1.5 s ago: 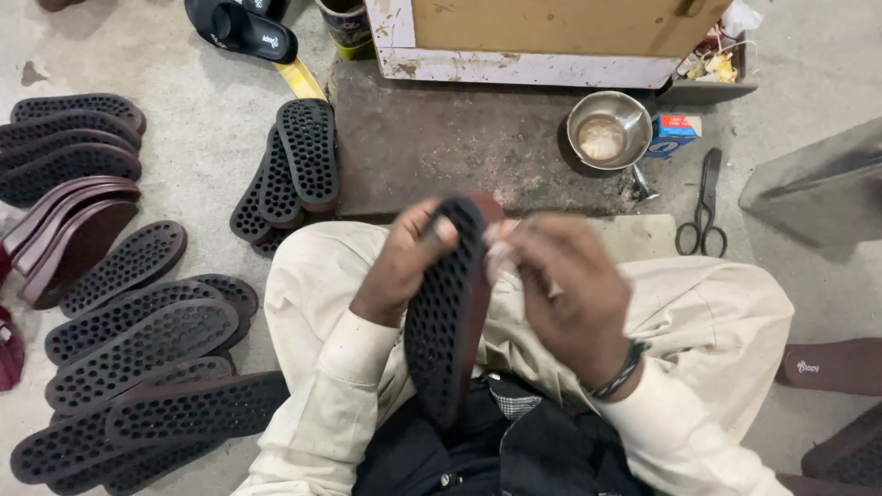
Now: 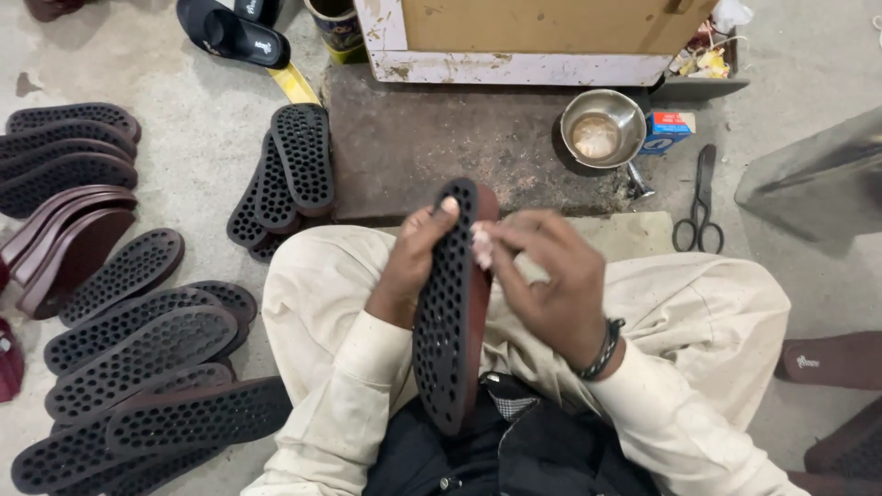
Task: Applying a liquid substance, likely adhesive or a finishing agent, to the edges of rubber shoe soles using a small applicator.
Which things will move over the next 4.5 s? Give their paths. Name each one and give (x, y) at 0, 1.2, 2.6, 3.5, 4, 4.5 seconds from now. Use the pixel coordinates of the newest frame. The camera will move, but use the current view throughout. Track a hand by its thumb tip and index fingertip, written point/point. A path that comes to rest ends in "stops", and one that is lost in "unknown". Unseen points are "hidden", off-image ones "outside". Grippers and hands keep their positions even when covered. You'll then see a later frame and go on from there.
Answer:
small pinkish cloth wad applicator: (482, 244) hidden (527, 168) (449, 273) (459, 259) (571, 193)
maroon and black honeycomb shoe sole: (452, 303) (651, 163) (803, 427) stops
maroon and black honeycomb shoe sole: (303, 157) (303, 157) (503, 205) (432, 185) (425, 204) (457, 190)
left hand: (453, 206)/(462, 230) (597, 229)/(582, 192) (478, 233)/(485, 204) (419, 192)/(444, 217) (409, 204)/(451, 230) (416, 180)/(405, 160)
right hand: (492, 244)/(486, 228) (550, 207)/(553, 205) (537, 169)/(539, 148) (459, 277)/(448, 265) (459, 277)/(450, 272) (584, 194)/(600, 164)

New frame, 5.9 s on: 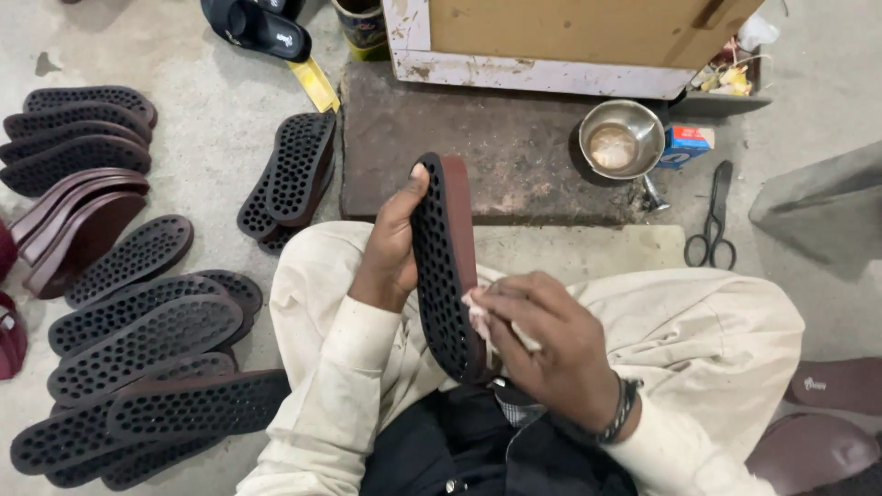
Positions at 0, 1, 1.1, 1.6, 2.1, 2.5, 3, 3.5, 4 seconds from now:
small pinkish cloth wad applicator: (477, 310) (488, 290) (517, 254) (478, 308) (564, 227) (527, 243) (508, 247) (483, 242) (442, 253)
maroon and black honeycomb shoe sole: (448, 266) (448, 262) (449, 263) (438, 262) (423, 215) (788, 362) hidden hidden hidden
maroon and black honeycomb shoe sole: (299, 168) (299, 168) (299, 168) (299, 168) (299, 168) (299, 168) (299, 168) (319, 134) (425, 186)
left hand: (423, 173)/(451, 180) (410, 179)/(436, 178) (410, 181)/(436, 181) (399, 180)/(424, 182) (345, 130)/(332, 151) (755, 386)/(769, 347) (369, 201)/(326, 186) (330, 167)/(318, 185) (410, 215)/(427, 206)
right hand: (480, 317)/(474, 293) (495, 288)/(489, 273) (522, 255)/(520, 238) (482, 305)/(476, 295) (566, 227)/(570, 220) (530, 242)/(529, 234) (512, 244)/(516, 232) (485, 239)/(487, 230) (452, 255)/(449, 240)

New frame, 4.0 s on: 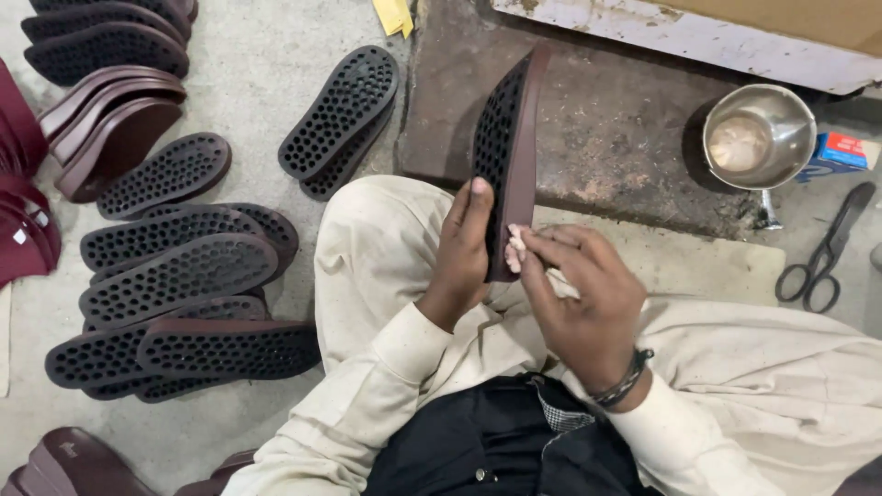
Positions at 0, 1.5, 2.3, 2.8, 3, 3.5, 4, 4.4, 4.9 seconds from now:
small pinkish cloth wad applicator: (515, 248) (542, 249) (690, 238) (616, 302) (598, 294) (584, 243) (512, 340) (508, 349) (545, 290)
maroon and black honeycomb shoe sole: (507, 158) (533, 188) (504, 226) (544, 395) (546, 387) (529, 321) (488, 273) (472, 255) (478, 248)
left hand: (477, 185)/(497, 176) (509, 188)/(524, 222) (501, 170)/(486, 137) (579, 353)/(611, 301) (576, 345)/(602, 296) (537, 202)/(546, 239) (481, 161)/(513, 184) (452, 146)/(483, 170) (431, 156)/(460, 159)
right hand: (525, 251)/(528, 235) (551, 246)/(548, 230) (725, 257)/(726, 209) (633, 305)/(604, 267) (623, 293)/(581, 267) (589, 245)/(593, 218) (519, 353)/(508, 318) (510, 361)/(508, 328) (548, 286)/(540, 268)

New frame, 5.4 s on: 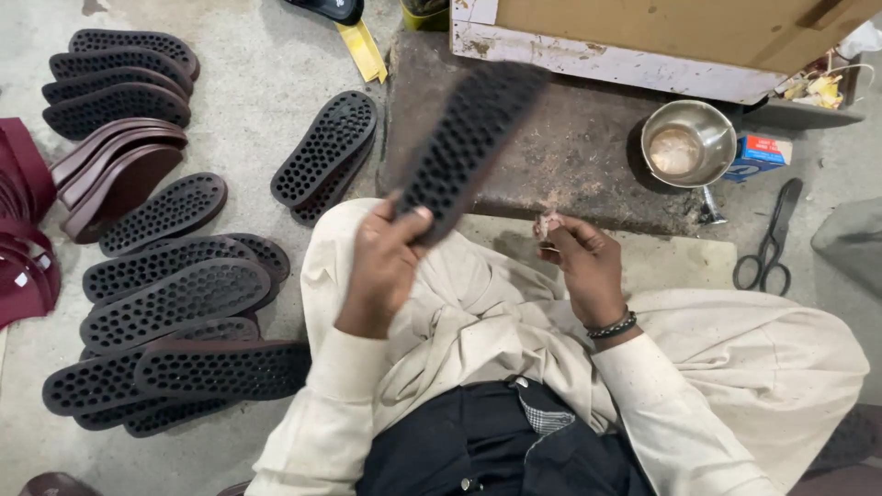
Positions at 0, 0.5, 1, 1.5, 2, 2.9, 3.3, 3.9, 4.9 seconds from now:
small pinkish cloth wad applicator: (550, 229) (549, 222) (534, 228) (534, 225) (535, 244) (527, 274) (486, 313) (503, 286) (590, 241)
maroon and black honeycomb shoe sole: (324, 147) (324, 147) (314, 145) (332, 139) (502, 193) (525, 236) (476, 223) (482, 215) (479, 182)
left hand: (432, 208)/(423, 186) (449, 191)/(437, 159) (369, 178)/(338, 153) (339, 167)/(304, 121) (496, 189)/(503, 170) (502, 234)/(502, 194) (461, 202)/(478, 203) (468, 190)/(483, 190) (523, 251)/(442, 162)
right hand: (548, 224)/(545, 219) (553, 226)/(550, 219) (538, 230)/(536, 219) (538, 224)/(535, 214) (537, 246)/(547, 218) (532, 295)/(539, 276) (496, 327)/(483, 304) (503, 295)/(502, 265) (589, 240)/(604, 228)

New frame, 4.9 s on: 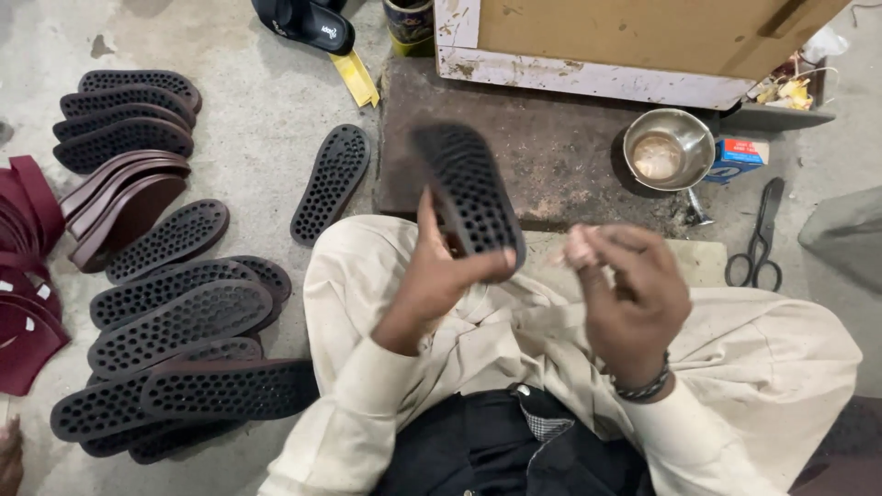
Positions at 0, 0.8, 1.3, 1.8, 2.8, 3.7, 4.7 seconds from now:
small pinkish cloth wad applicator: (579, 248) (528, 248) (483, 310) (483, 333) (486, 309) (588, 245) (538, 257)
maroon and black honeycomb shoe sole: (466, 197) (475, 316) (471, 300) (460, 280) (465, 283) (424, 182) hidden
left hand: (515, 262)/(434, 180) (481, 236)/(511, 226) (455, 194)/(468, 222) (431, 185)/(465, 201) (436, 192)/(473, 210) (341, 173)/(339, 188) (606, 334)/(605, 239)
right hand: (578, 247)/(591, 235) (532, 248)/(530, 221) (490, 318)/(482, 294) (491, 339)/(484, 311) (493, 315)/(488, 297) (592, 238)/(591, 231) (538, 259)/(530, 251)

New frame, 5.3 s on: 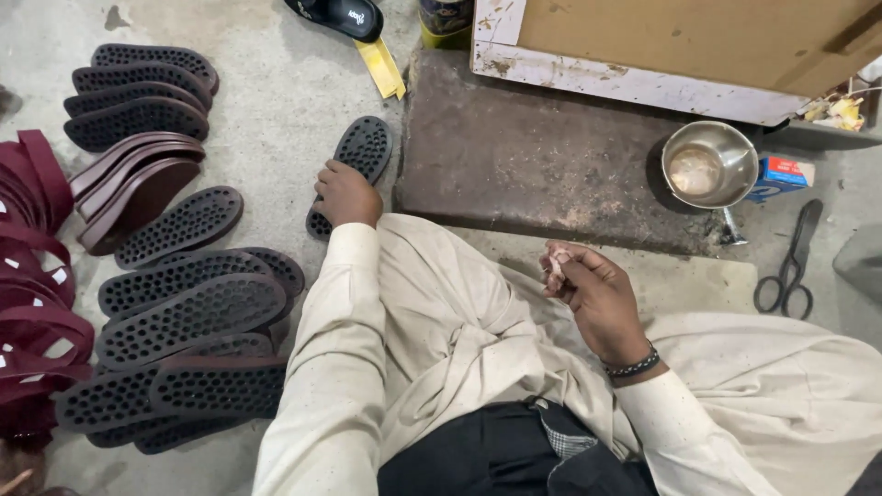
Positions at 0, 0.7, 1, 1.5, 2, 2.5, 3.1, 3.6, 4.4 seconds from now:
small pinkish cloth wad applicator: (557, 267) (553, 252) (560, 251) (610, 215) (535, 316) (512, 309) (506, 323) (634, 279) (599, 283)
maroon and black honeycomb shoe sole: (353, 168) (395, 89) (487, 194) (587, 274) (558, 267) (516, 251) (491, 268) (527, 230) (571, 390)
left hand: (364, 191)/(333, 172) (440, 156)/(386, 133) (477, 188)/(490, 207) (543, 275)/(539, 227) (515, 263)/(527, 224) (493, 235)/(499, 216) (462, 230)/(492, 268) (509, 298)/(436, 168) (557, 318)/(584, 292)
right hand: (561, 258)/(549, 244) (558, 246)/(551, 230) (556, 251)/(567, 228) (609, 219)/(620, 199) (550, 337)/(533, 308) (524, 327)/(513, 301) (508, 333)/(505, 318) (627, 286)/(651, 271) (603, 285)/(589, 258)

